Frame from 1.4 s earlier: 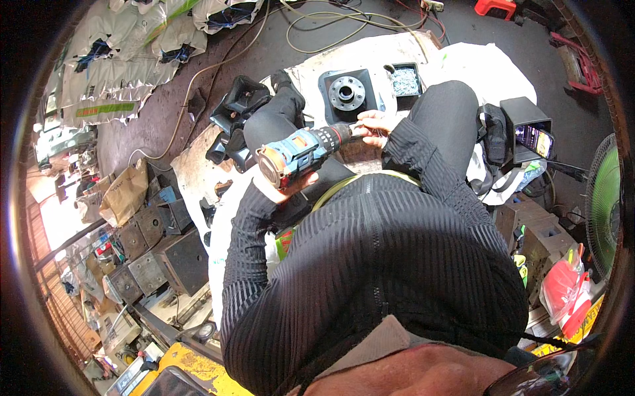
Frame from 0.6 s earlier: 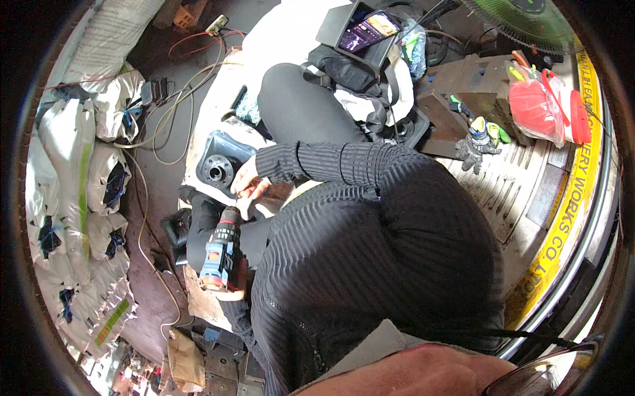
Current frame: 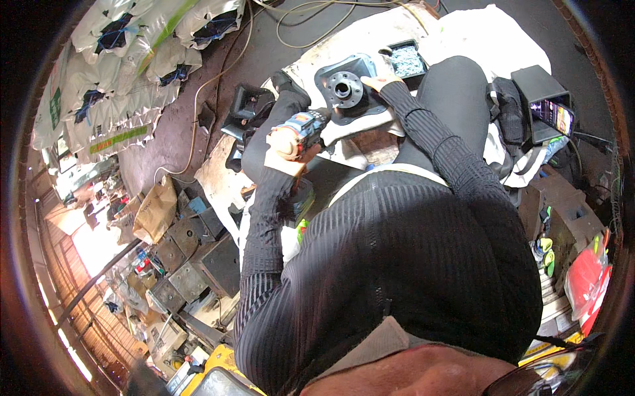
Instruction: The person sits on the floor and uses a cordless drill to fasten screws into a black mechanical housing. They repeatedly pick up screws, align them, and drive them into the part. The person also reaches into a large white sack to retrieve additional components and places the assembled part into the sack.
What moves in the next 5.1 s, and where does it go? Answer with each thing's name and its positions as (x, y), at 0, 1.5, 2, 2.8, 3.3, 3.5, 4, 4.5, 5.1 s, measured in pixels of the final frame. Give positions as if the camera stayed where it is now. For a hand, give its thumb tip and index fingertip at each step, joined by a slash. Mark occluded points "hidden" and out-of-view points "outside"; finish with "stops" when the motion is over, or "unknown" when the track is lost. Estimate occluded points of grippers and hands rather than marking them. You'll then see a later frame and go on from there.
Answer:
blue and red cordless drill: (297, 135) (308, 140) (295, 129) (279, 121) (277, 121) (279, 121) (296, 111) (301, 119) (305, 117)
left hand: (312, 145)/(306, 128) (325, 155)/(311, 130) (314, 142)/(305, 128) (289, 127)/(281, 118) (286, 129)/(282, 124) (289, 128)/(284, 123) (309, 129)/(307, 102) (311, 131)/(311, 110) (317, 124)/(319, 111)
right hand: (362, 81)/(370, 80) (352, 100)/(358, 101) (340, 85)/(350, 88) (327, 84)/(333, 81) (324, 87)/(327, 82) (324, 89)/(326, 81) (346, 87)/(358, 87) (346, 91)/(361, 92) (349, 89)/(362, 91)

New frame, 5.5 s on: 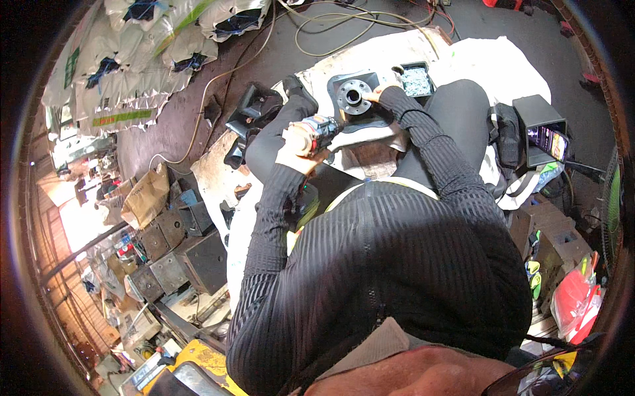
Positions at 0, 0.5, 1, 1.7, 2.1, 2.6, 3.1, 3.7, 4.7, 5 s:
blue and red cordless drill: (310, 136) (329, 155) (332, 157) (311, 165) (326, 165) (301, 108) (310, 101) (318, 91) (333, 139) (334, 143)
handful of small screws: hidden (398, 128) (394, 131) hidden hidden hidden hidden hidden (395, 111) (391, 118)
left hand: (321, 147)/(318, 130) (341, 177)/(336, 150) (342, 178)/(342, 156) (322, 186)/(324, 160) (333, 181)/(334, 158) (314, 127)/(311, 102) (320, 118)/(322, 98) (319, 110)/(319, 92) (350, 162)/(344, 130) (346, 161)/(347, 135)
right hand: (363, 97)/(375, 100) (398, 114)/(382, 107) (392, 113)/(376, 106) (379, 136)/(376, 130) (383, 139)/(377, 138) (381, 84)/(385, 85) (364, 93)/(374, 101) (364, 93)/(375, 104) (404, 89)/(381, 90) (401, 96)/(379, 93)

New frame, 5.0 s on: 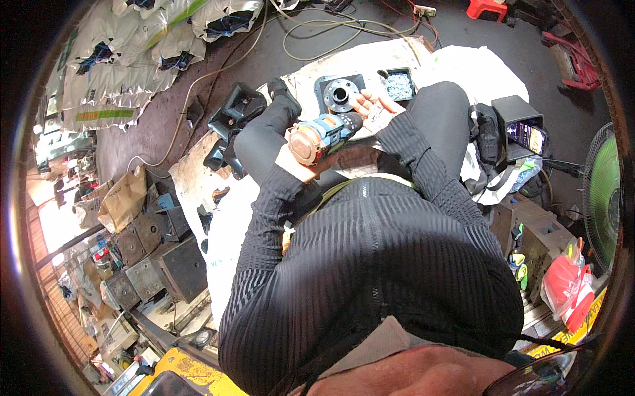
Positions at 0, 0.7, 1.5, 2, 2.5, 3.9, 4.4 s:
blue and red cordless drill: (319, 138) (308, 140) (321, 150) (307, 119) (320, 103) (325, 148) (306, 138)
left hand: (331, 156)/(333, 130) (323, 163)/(315, 132) (328, 163)/(322, 133) (307, 131)/(310, 117) (321, 124)/(319, 104) (346, 170)/(347, 137) (325, 162)/(317, 130)
right hand: (385, 95)/(364, 91) (368, 107)/(361, 108) (357, 113)/(351, 116) (358, 99)/(366, 92) (353, 97)/(356, 102) (376, 89)/(362, 89) (362, 107)/(356, 108)

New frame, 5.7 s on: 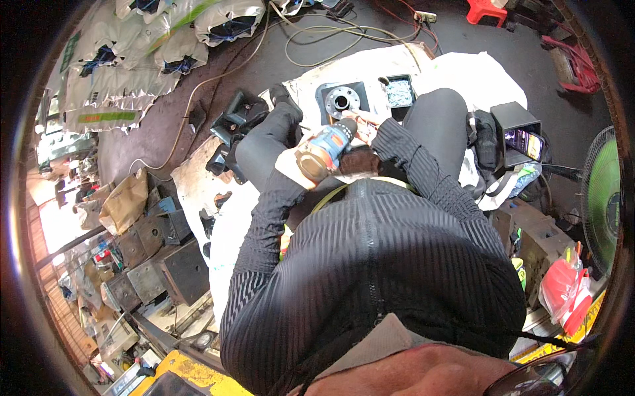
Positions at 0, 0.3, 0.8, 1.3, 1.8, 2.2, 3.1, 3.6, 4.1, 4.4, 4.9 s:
blue and red cordless drill: (324, 149) (311, 111) (319, 91) (319, 94) (328, 88) (331, 177) (309, 212) stops
black horn housing with round flange: (342, 102) (342, 102) (348, 103) (348, 99) (353, 101) (341, 108) (216, 188) hidden hidden hidden hidden
large white printed sack: hidden hidden hidden hidden hidden (237, 262) (248, 264) (255, 256) (248, 252) (247, 251) (225, 244)
left hand: (328, 165)/(324, 134) (325, 135)/(321, 106) (327, 109)/(330, 85) (321, 111)/(324, 92) (331, 110)/(328, 96) (326, 201)/(314, 172) (259, 288)/(257, 285) (259, 260)/(256, 263) (245, 251)/(242, 254) (238, 267)/(235, 269) (154, 343)/(144, 328)
right hand: (357, 110)/(345, 113) (366, 115)/(363, 115) (351, 98)/(357, 99) (347, 108)/(351, 114) (348, 106)/(352, 110) (354, 102)/(356, 102) (213, 150)/(217, 146) (328, 92)/(317, 94) (385, 107)/(373, 107) (383, 109)/(370, 113) (405, 98)/(390, 103)

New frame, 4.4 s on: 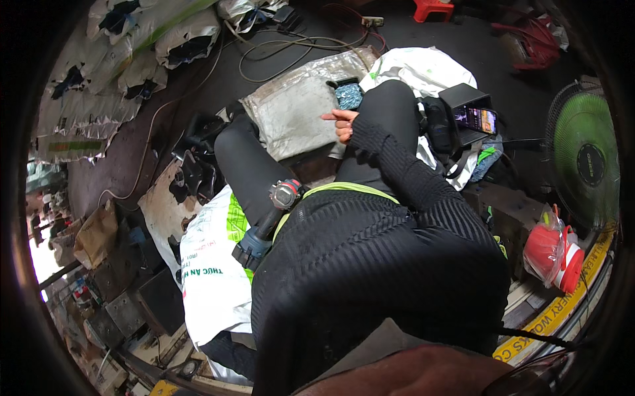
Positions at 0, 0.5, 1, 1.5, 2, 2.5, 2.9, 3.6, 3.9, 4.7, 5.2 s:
blue and red cordless drill: (269, 220) (269, 220) (269, 220) (269, 220) (269, 220) (269, 220) (269, 220) (263, 186) (249, 175) (250, 168) (254, 172)
black horn housing: hidden (152, 328) (297, 97) (292, 118) stops
round flange with holes: hidden hidden (416, 212) (416, 212) (448, 210) (370, 132) (291, 115) stops
handful of small screws: hidden hidden hidden hidden hidden hidden hidden (331, 116) (321, 124) (322, 143) (320, 148)
large white printed sack: (216, 269) (189, 246) stops
left hand: (209, 287)/(207, 289) (126, 359)/(116, 345) (308, 119)/(305, 94) (285, 135)/(286, 121) (285, 130)/(276, 106) (296, 120)/(287, 103) (253, 150)/(245, 135) (266, 206)/(257, 182) (266, 196)/(258, 153) (262, 185)/(258, 158) (266, 190)/(261, 161)
right hand: (334, 112)/(321, 117) (353, 97)/(339, 103) (457, 191)/(455, 194) (436, 206)/(449, 198) (454, 209)/(469, 204) (385, 129)/(393, 116) (298, 111)/(312, 102) (328, 102)/(317, 102) (325, 106)/(311, 101) (308, 125)/(297, 127) (307, 129)/(298, 132)

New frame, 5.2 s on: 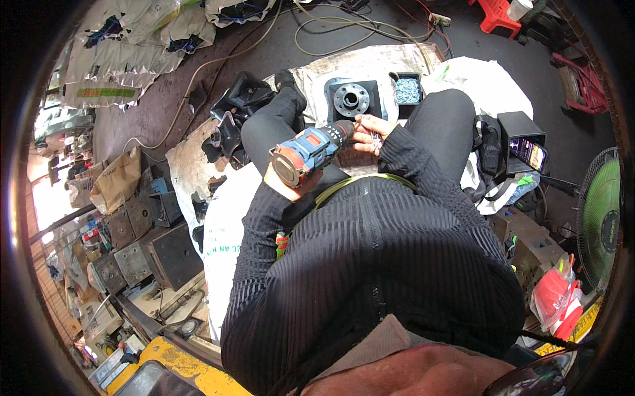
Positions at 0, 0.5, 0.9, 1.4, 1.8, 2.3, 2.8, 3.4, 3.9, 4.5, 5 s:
blue and red cordless drill: (307, 153) (311, 161) (311, 147) (301, 103) (303, 98) (301, 89) (302, 86) (304, 85) (316, 83) (318, 85) (322, 134)
handful of small screws: (377, 142) (376, 141) (379, 139) hidden hidden hidden hidden hidden hidden hidden (385, 107)
left hand: (316, 174)/(317, 144) (320, 167)/(322, 142) (315, 160)/(314, 139) (314, 123)/(312, 100) (315, 120)/(319, 93) (312, 109)/(305, 88) (312, 106)/(310, 87) (313, 106)/(312, 87) (319, 105)/(315, 90) (318, 105)/(318, 94) (329, 153)/(325, 128)
right hand: (367, 120)/(357, 120) (367, 120)/(357, 121) (373, 116)/(362, 117) (357, 101)/(364, 106) (356, 94)/(362, 97) (351, 89)/(362, 96) (347, 90)/(355, 95) (351, 90)/(359, 95) (355, 96)/(363, 98) (357, 96)/(364, 99) (392, 84)/(379, 86)

